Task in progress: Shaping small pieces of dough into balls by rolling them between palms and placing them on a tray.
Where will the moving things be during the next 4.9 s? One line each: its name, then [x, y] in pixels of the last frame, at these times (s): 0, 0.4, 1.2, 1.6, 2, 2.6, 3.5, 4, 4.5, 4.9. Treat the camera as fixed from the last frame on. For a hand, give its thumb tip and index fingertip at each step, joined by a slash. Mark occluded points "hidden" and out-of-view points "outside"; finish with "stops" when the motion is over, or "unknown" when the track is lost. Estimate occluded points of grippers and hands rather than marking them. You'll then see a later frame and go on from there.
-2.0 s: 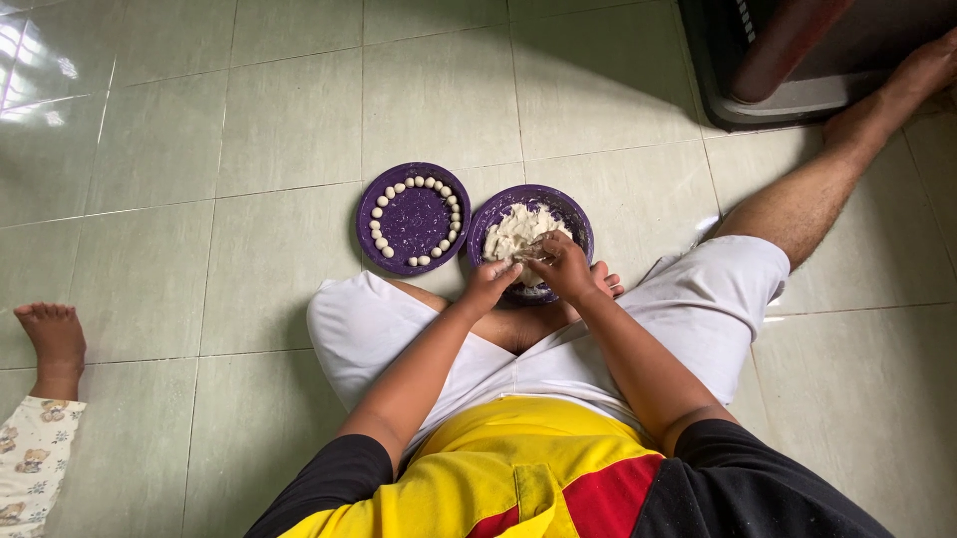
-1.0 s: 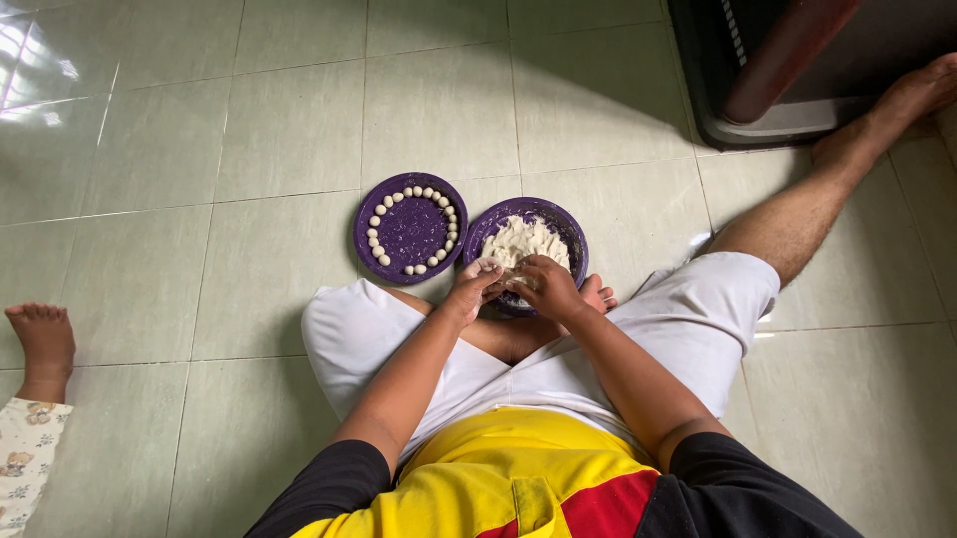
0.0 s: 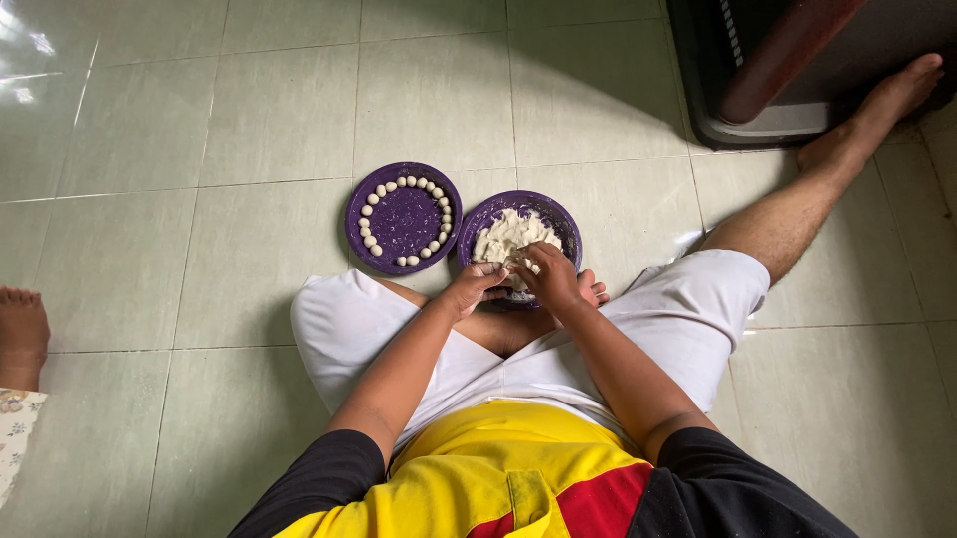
small white dough ball: [508, 267] [506, 268] [508, 270] [509, 270] [510, 270] [508, 269] [505, 268] [508, 267] [534, 258] [540, 248]
left hand: [508, 269]/[510, 272] [503, 261]/[504, 267] [510, 264]/[508, 271] [511, 263]/[510, 272] [508, 260]/[510, 273] [504, 259]/[507, 266] [509, 264]/[507, 265] [511, 265]/[507, 266] [502, 262]/[499, 261] [517, 293]/[505, 267]
right hand: [510, 267]/[525, 261] [509, 276]/[518, 267] [514, 276]/[520, 266] [513, 277]/[518, 263] [516, 276]/[520, 266] [514, 279]/[520, 264] [511, 281]/[518, 265] [515, 276]/[520, 265] [528, 263]/[533, 258] [537, 256]/[545, 250]

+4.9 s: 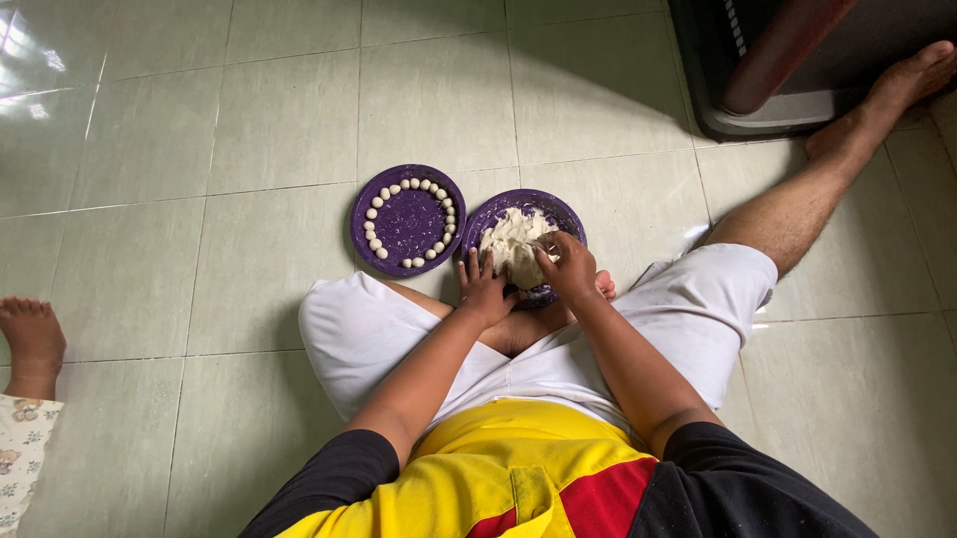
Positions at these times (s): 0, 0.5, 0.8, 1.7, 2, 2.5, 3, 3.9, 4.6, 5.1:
small white dough ball: [538, 247] [518, 261] [513, 264] [539, 245] [538, 246] [539, 246] [539, 249] [503, 262] stops
left hand: [517, 291]/[505, 266] [518, 264]/[512, 256] [514, 266]/[512, 264] [497, 280]/[494, 262] [502, 270]/[487, 262] [498, 263]/[492, 262] [496, 264]/[492, 260] [500, 264]/[499, 254] [499, 270]/[508, 277] [497, 257]/[503, 261]
right hand: [536, 254]/[544, 248] [523, 267]/[527, 260] [518, 273]/[530, 262] [534, 251]/[544, 251] [532, 254]/[543, 251] [532, 253]/[546, 255] [532, 255]/[548, 257] [503, 273]/[518, 263] [501, 279]/[517, 270] [508, 269]/[520, 263]

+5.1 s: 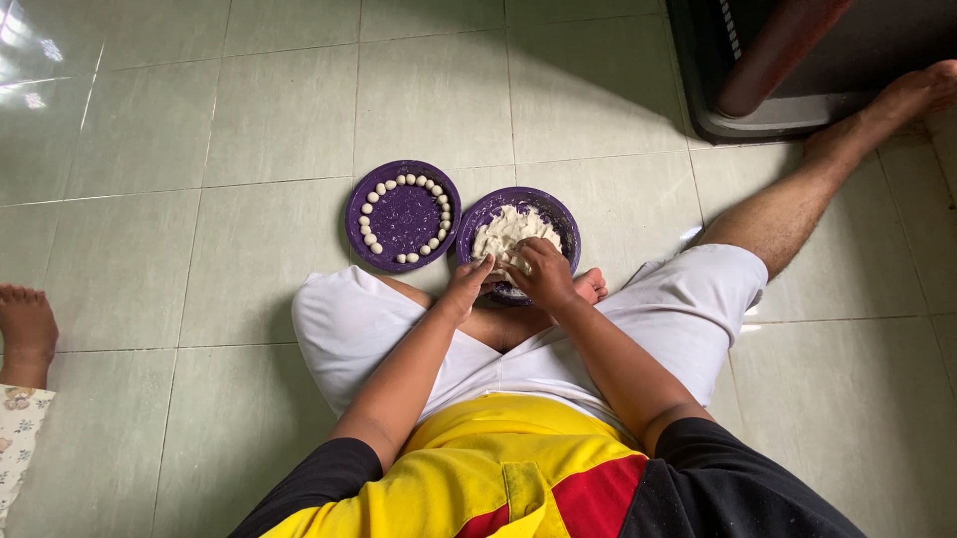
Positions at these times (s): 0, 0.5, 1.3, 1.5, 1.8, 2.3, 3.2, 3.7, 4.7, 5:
small white dough ball: [501, 263] [500, 265] [497, 276] [479, 284] [489, 281] [504, 269] [500, 261] [504, 265] hidden hidden
left hand: [494, 254]/[500, 259] [499, 266]/[497, 257] [474, 246]/[501, 251] [452, 244]/[487, 246] [476, 246]/[483, 238] [439, 229]/[456, 217] [462, 215]/[489, 191] [459, 218]/[486, 194] [510, 281]/[513, 245] [485, 259]/[506, 251]
right hand: [505, 266]/[517, 261] [506, 275]/[505, 268] [497, 284]/[500, 277] [482, 296]/[481, 289] [488, 286]/[513, 276] [535, 244]/[548, 199] [510, 279]/[531, 207] [510, 279]/[534, 207] [503, 289]/[524, 227] [504, 268]/[529, 215]

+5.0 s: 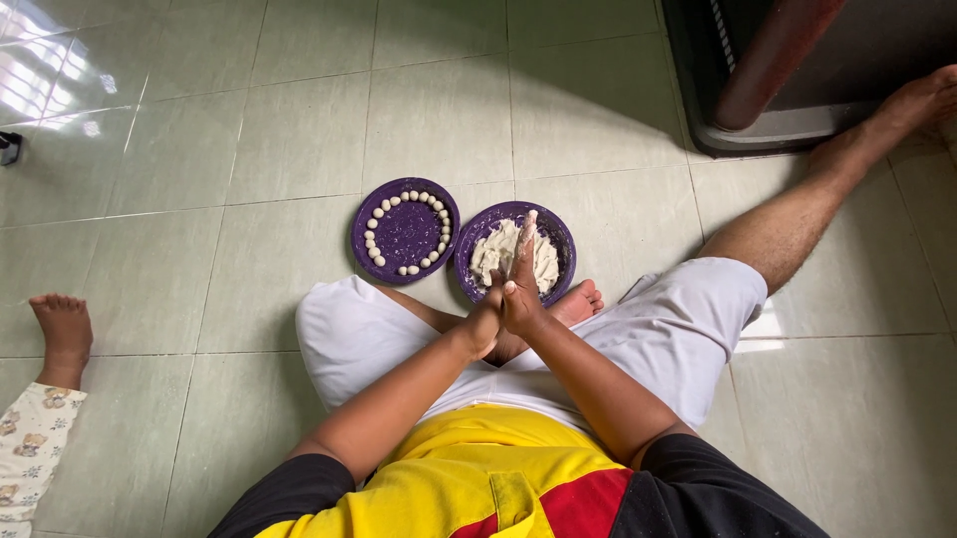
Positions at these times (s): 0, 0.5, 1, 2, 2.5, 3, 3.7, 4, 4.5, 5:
small white dough ball: hidden [496, 288] hidden hidden hidden [507, 287] [518, 286] [521, 291] [526, 300] [519, 293]
left hand: [490, 268]/[513, 261] [456, 233]/[487, 209] [476, 235]/[497, 220] [504, 271]/[532, 257] [483, 238]/[511, 235] [478, 227]/[506, 213] [504, 250]/[522, 222] [492, 250]/[524, 238] [508, 258]/[545, 264] [504, 256]/[517, 294]
right hand: [507, 276]/[532, 225] [509, 282]/[518, 227] [495, 322]/[516, 249] [529, 282]/[552, 221] [510, 307]/[533, 239] [510, 304]/[532, 237] [526, 284]/[548, 229] [521, 299]/[543, 242] [537, 277]/[566, 220] [529, 274]/[553, 225]

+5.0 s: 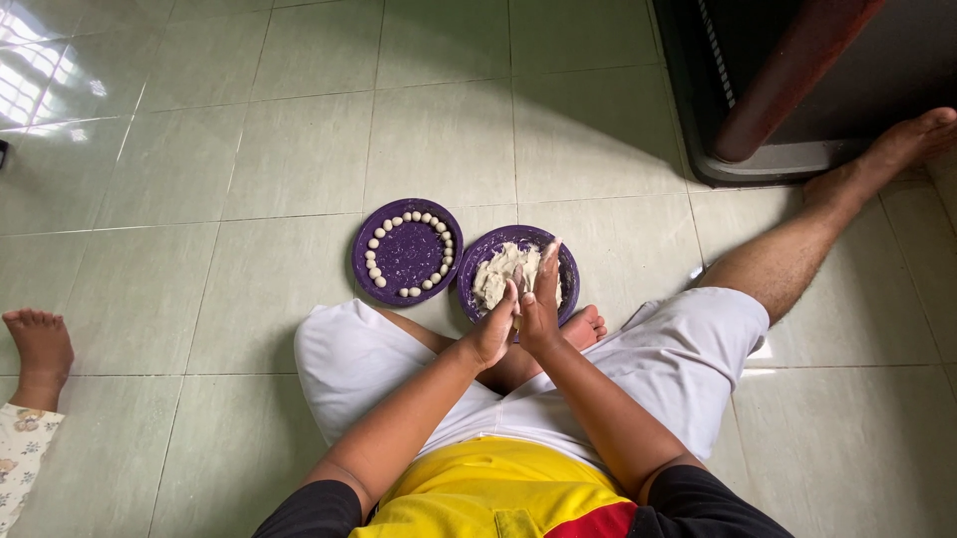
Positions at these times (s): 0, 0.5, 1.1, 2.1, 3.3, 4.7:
small white dough ball: [517, 309] [527, 315] [522, 318] [374, 258] [381, 246] [385, 254]
left hand: [504, 273]/[516, 310] [529, 285]/[520, 278] [530, 314]/[532, 333] [388, 266]/[386, 264] [382, 249]/[388, 253] [386, 257]/[392, 257]
right hand: [528, 291]/[551, 242] [556, 270]/[573, 238] [554, 270]/[574, 237] [387, 245]/[400, 250] [373, 224]/[392, 250] [384, 252]/[388, 258]

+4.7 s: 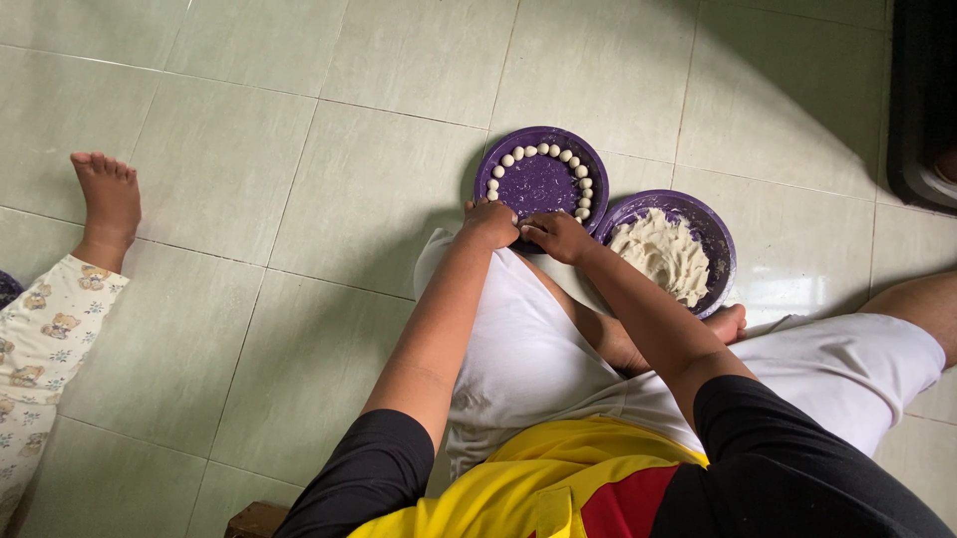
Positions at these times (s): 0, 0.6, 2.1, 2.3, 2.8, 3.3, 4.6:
small white dough ball: [517, 224] hidden [508, 253] stops
left hand: [512, 224]/[512, 223] [550, 248]/[551, 231] [621, 308]/[619, 283] stops
right hand: [524, 227]/[522, 231] [594, 279]/[595, 269] [653, 306]/[651, 286] [652, 308]/[650, 289] [660, 300]/[656, 298] [662, 314]/[662, 308] [653, 320]/[659, 308]

